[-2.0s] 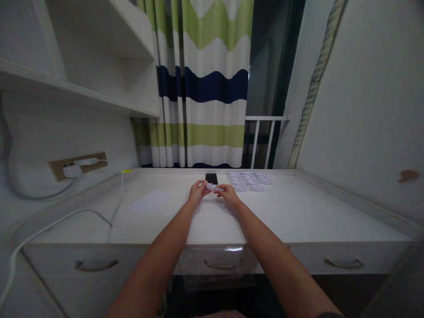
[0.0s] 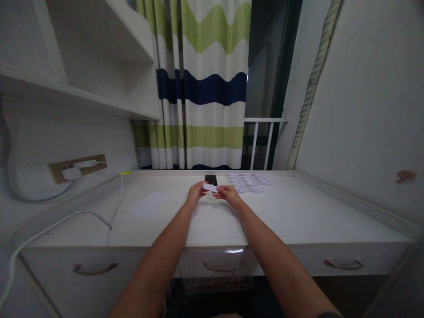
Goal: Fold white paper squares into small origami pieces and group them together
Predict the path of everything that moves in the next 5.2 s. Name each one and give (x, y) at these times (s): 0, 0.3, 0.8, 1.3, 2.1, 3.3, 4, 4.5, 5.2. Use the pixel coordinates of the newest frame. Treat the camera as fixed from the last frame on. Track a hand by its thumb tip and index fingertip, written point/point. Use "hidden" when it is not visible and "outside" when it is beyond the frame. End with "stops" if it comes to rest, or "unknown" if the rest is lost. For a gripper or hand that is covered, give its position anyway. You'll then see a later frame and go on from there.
left hand: (204, 181)/(208, 183) (212, 186)/(211, 186) (210, 185)/(210, 184) (214, 188)/(215, 185) (215, 190)/(216, 188) (215, 191)/(216, 187) (215, 193)/(216, 187) stops

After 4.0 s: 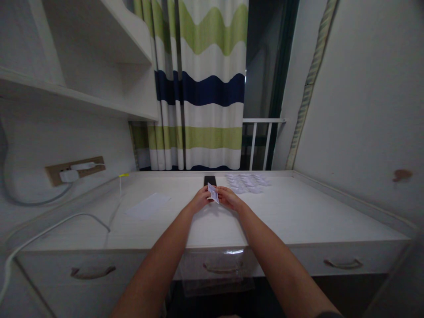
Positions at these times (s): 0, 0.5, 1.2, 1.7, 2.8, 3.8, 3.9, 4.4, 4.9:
small white origami boat: (213, 193) (214, 191) (213, 193) (212, 194) (213, 189) (217, 183) (219, 181) (252, 173) (267, 181)
left hand: (214, 194)/(216, 188) (213, 193)/(214, 188) (212, 196)/(214, 190) (212, 197)/(215, 191) (213, 191)/(210, 186) (210, 183)/(209, 184) (213, 180)/(212, 180) (246, 170)/(245, 171) (262, 182)/(262, 181)
right hand: (216, 190)/(216, 191) (216, 189)/(218, 190) (215, 191)/(215, 191) (214, 191)/(214, 192) (217, 187)/(218, 188) (225, 181)/(226, 183) (228, 178)/(229, 180) (259, 171)/(261, 173) (275, 180)/(278, 180)

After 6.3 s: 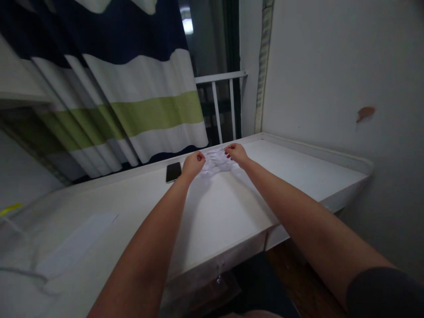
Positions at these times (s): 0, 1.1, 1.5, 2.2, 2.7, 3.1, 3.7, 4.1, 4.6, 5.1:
white paper square: (78, 244) (78, 244) (108, 224) (131, 194) (171, 190) (172, 185) (175, 185) (173, 188) (175, 194) (174, 193)
left hand: (203, 161)/(205, 160) (119, 218)/(111, 213) (101, 223)/(104, 224) (99, 196)/(100, 191) (151, 186)/(149, 181) (162, 193)/(162, 192) (163, 193)/(164, 191) (159, 196)/(161, 190) (156, 196)/(161, 192) (163, 193)/(156, 180)
right hand: (225, 151)/(225, 152) (179, 191)/(182, 195) (179, 192)/(182, 195) (177, 189)/(179, 192) (177, 188)/(183, 187) (183, 186)/(185, 184) (186, 186)/(186, 184) (185, 187)/(187, 186) (186, 188)/(181, 187) (183, 191)/(181, 182)

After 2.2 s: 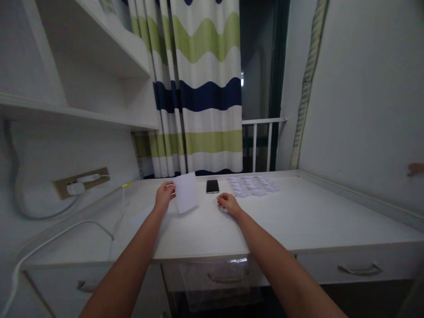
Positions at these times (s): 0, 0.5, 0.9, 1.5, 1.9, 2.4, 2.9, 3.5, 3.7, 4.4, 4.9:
white paper square: (186, 192) (212, 198) (213, 194) (214, 195) (213, 196) (214, 202) (213, 201) (213, 194) stops
left hand: (175, 185)/(175, 184) (202, 189)/(200, 186) (206, 197)/(206, 197) (207, 197)/(207, 196) (204, 198)/(205, 195) (203, 198)/(206, 196) (208, 197)/(203, 187) (211, 197)/(211, 198) (211, 196)/(209, 196) (213, 199)/(212, 200) (212, 199)/(211, 199)
right hand: (217, 198)/(218, 201) (219, 196)/(223, 197) (222, 196)/(224, 196) (224, 197)/(224, 196) (223, 198)/(225, 197) (225, 198)/(222, 196) (222, 200)/(221, 193) (221, 199)/(225, 196) (219, 202)/(221, 195) stops

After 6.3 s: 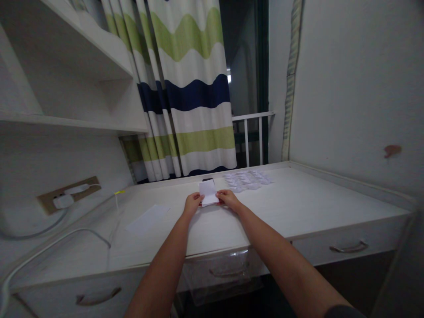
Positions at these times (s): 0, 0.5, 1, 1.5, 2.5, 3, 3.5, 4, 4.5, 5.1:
left hand: (206, 196)/(204, 197) (205, 194)/(202, 196) (207, 195)/(204, 197) (208, 197)/(206, 199) (210, 201)/(208, 202) (211, 202)/(209, 203) (212, 203)/(210, 203) (206, 196)/(204, 198) (204, 193)/(202, 197) (207, 197)/(205, 195)
right hand: (215, 196)/(215, 196) (214, 197)/(215, 195) (215, 195)/(217, 196) (215, 193)/(217, 195) (217, 191)/(219, 192) (218, 189)/(220, 190) (220, 188)/(221, 188) (214, 195)/(216, 194) stops

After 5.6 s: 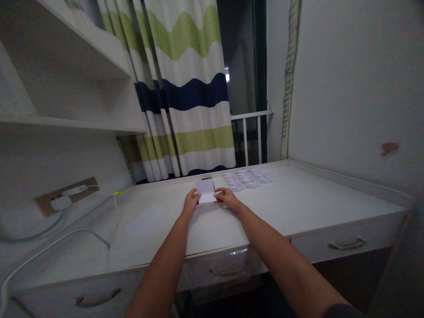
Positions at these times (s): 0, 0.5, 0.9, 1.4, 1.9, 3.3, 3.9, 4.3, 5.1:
white paper square: (206, 191) (205, 190) (208, 193) (209, 197) (209, 199) (209, 199) (210, 201) stops
left hand: (202, 194)/(201, 190) (202, 195)/(201, 191) (203, 196)/(204, 191) (204, 195)/(206, 196) (209, 198)/(207, 194) (209, 200)/(207, 195) (210, 200)/(209, 197) stops

